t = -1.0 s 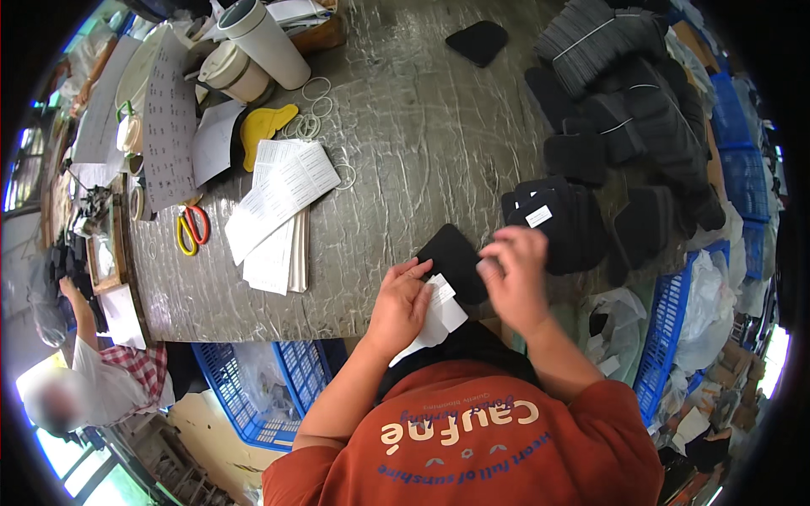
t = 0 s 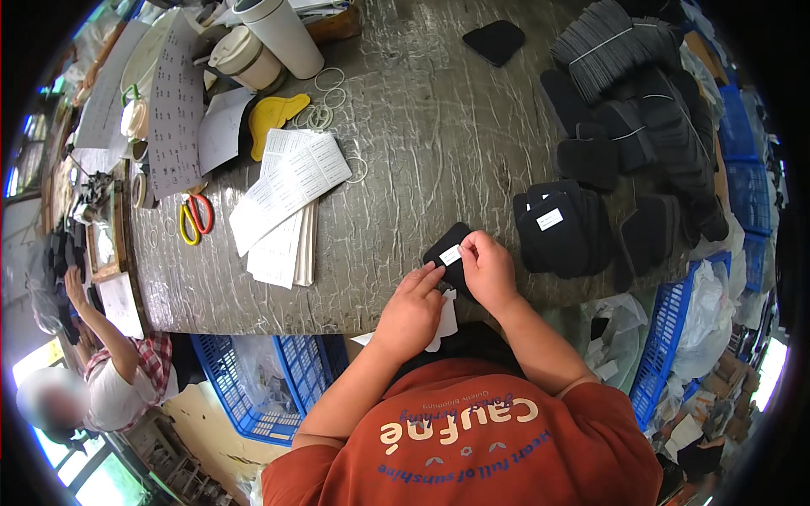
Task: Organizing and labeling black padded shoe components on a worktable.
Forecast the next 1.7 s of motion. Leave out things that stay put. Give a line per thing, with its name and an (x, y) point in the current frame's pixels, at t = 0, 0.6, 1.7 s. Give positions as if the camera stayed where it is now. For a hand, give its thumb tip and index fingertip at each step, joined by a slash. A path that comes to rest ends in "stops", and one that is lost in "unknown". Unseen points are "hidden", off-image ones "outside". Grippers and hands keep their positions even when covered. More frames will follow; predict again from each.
black padded shoe piece: (454, 259) (453, 259) (553, 224)
small white sticker label: (451, 254) (450, 252) (557, 203)
right hand: (460, 249)/(466, 248) (459, 243)/(471, 232) (456, 279)/(458, 276)

